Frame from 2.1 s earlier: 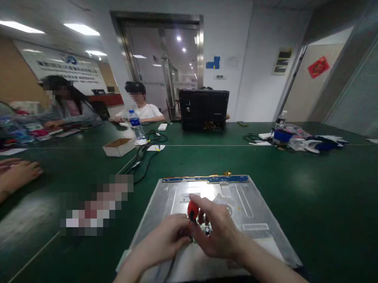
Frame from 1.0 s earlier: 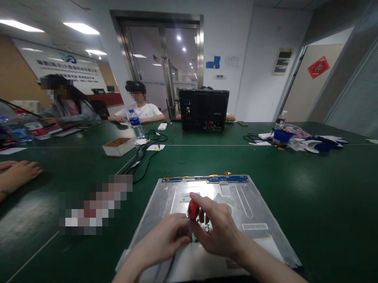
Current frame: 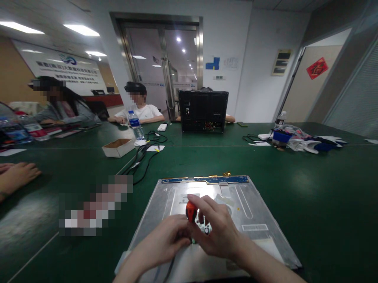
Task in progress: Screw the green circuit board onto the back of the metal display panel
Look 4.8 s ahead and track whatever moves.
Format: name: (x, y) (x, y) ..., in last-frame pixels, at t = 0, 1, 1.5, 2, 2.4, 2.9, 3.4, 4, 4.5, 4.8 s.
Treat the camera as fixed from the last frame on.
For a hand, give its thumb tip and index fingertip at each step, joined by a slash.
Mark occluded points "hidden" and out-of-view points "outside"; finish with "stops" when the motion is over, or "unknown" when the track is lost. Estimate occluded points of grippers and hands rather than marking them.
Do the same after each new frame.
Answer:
right hand: (194, 225)/(188, 199) (196, 224)/(192, 199) (196, 224)/(192, 196) (193, 222)/(194, 193) (189, 225)/(187, 200) (196, 226)/(190, 200) stops

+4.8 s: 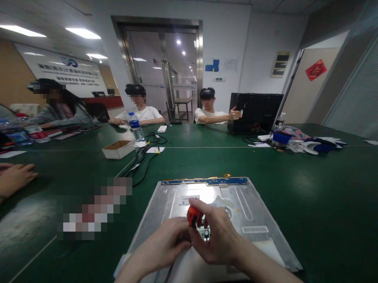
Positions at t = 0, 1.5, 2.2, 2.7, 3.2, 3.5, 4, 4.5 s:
orange and black screwdriver: (194, 220) (192, 221) (191, 218) (188, 218) (188, 219) (186, 220) (189, 221) (190, 221)
right hand: (194, 231)/(189, 203) (193, 228)/(190, 202) (194, 229)/(189, 199) (191, 230)/(187, 199) (188, 228)/(183, 202) (185, 229)/(182, 203) (192, 230)/(186, 203) (193, 229)/(187, 202)

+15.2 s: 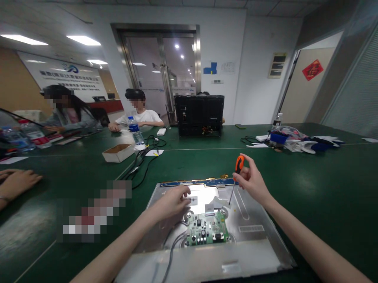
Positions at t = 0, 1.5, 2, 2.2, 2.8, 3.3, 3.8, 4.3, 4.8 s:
orange and black screwdriver: (237, 172) (237, 180) (236, 181) (236, 180) (236, 180) (237, 178) (233, 183) (231, 186) (229, 188)
left hand: (187, 201)/(189, 200) (221, 212)/(221, 212) (221, 210)/(220, 212) (221, 210)/(221, 212) (220, 210)/(221, 213) (221, 212)/(223, 214) stops
right hand: (233, 174)/(239, 156) (234, 178)/(237, 169) (232, 180)/(236, 169) (232, 179)/(236, 169) (233, 179)/(237, 169) (233, 179)/(239, 165) (229, 188)/(236, 166) (227, 190)/(233, 167) (226, 193)/(229, 170)

